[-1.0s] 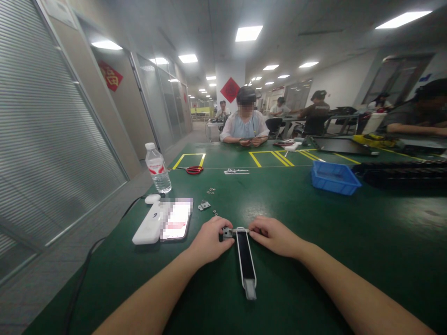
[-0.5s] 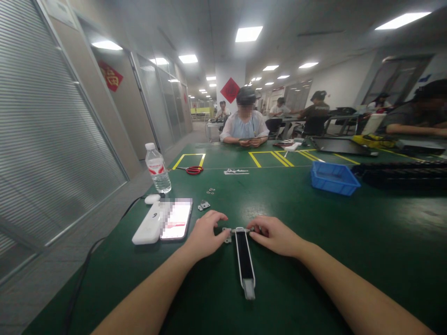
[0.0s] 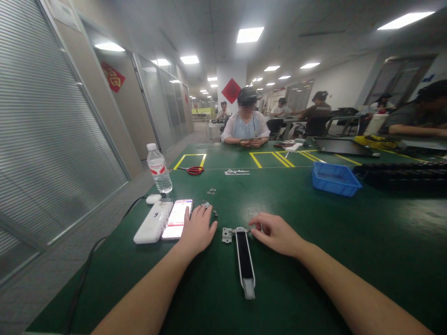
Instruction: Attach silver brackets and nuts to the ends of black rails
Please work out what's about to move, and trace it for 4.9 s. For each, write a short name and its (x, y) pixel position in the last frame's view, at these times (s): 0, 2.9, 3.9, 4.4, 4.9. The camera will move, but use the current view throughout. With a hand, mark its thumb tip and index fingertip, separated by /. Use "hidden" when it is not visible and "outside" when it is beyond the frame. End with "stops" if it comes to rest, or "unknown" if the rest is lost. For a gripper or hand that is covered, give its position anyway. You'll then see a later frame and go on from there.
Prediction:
silver bracket: (205, 205) (220, 214) (227, 214) (238, 221) (262, 226)
left hand: (214, 221)/(212, 208) (216, 220)/(220, 212) (224, 223)/(229, 211) (238, 231)/(241, 219) (228, 231)/(233, 226)

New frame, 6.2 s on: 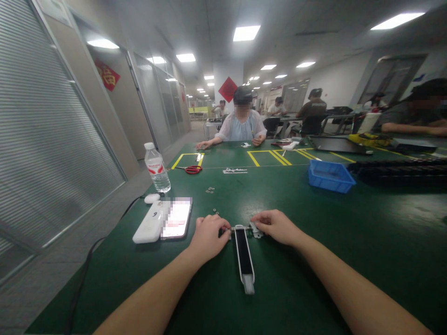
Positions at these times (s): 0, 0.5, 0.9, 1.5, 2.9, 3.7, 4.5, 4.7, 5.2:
small silver nut: hidden hidden hidden hidden hidden (215, 216) (229, 227) stops
left hand: (227, 231)/(230, 232) (228, 230)/(230, 232) (228, 231)/(230, 232) (229, 235)/(230, 230) (214, 223)/(219, 204) (215, 224)/(217, 223) (225, 231)/(229, 229) stops
right hand: (256, 225)/(250, 225) (254, 226)/(248, 225) (254, 226)/(250, 224) (251, 234)/(248, 229) (252, 230)/(248, 227) stops

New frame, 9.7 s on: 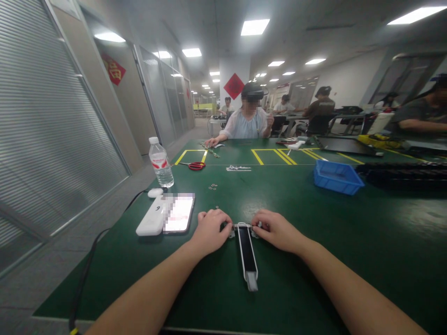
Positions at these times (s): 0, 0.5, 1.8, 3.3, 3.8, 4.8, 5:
small silver nut: (217, 207) (217, 207) hidden (245, 226) (247, 228) (250, 221) (253, 220)
left hand: (230, 224)/(232, 228) (230, 226)/(232, 227) (216, 220)/(221, 201) (248, 235)/(245, 221) (248, 237)/(246, 226) (245, 232)/(253, 228) (241, 231)/(250, 223)
right hand: (255, 229)/(253, 231) (255, 229)/(253, 231) (258, 224)/(254, 223) (249, 231)/(246, 234) (252, 232)/(249, 234) (253, 225)/(248, 222) (255, 223)/(251, 221)

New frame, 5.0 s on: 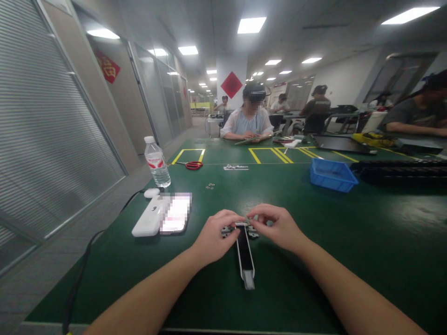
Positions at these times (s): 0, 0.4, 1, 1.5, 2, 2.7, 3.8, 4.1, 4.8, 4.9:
left hand: (237, 230)/(247, 222) (227, 226)/(232, 224) stops

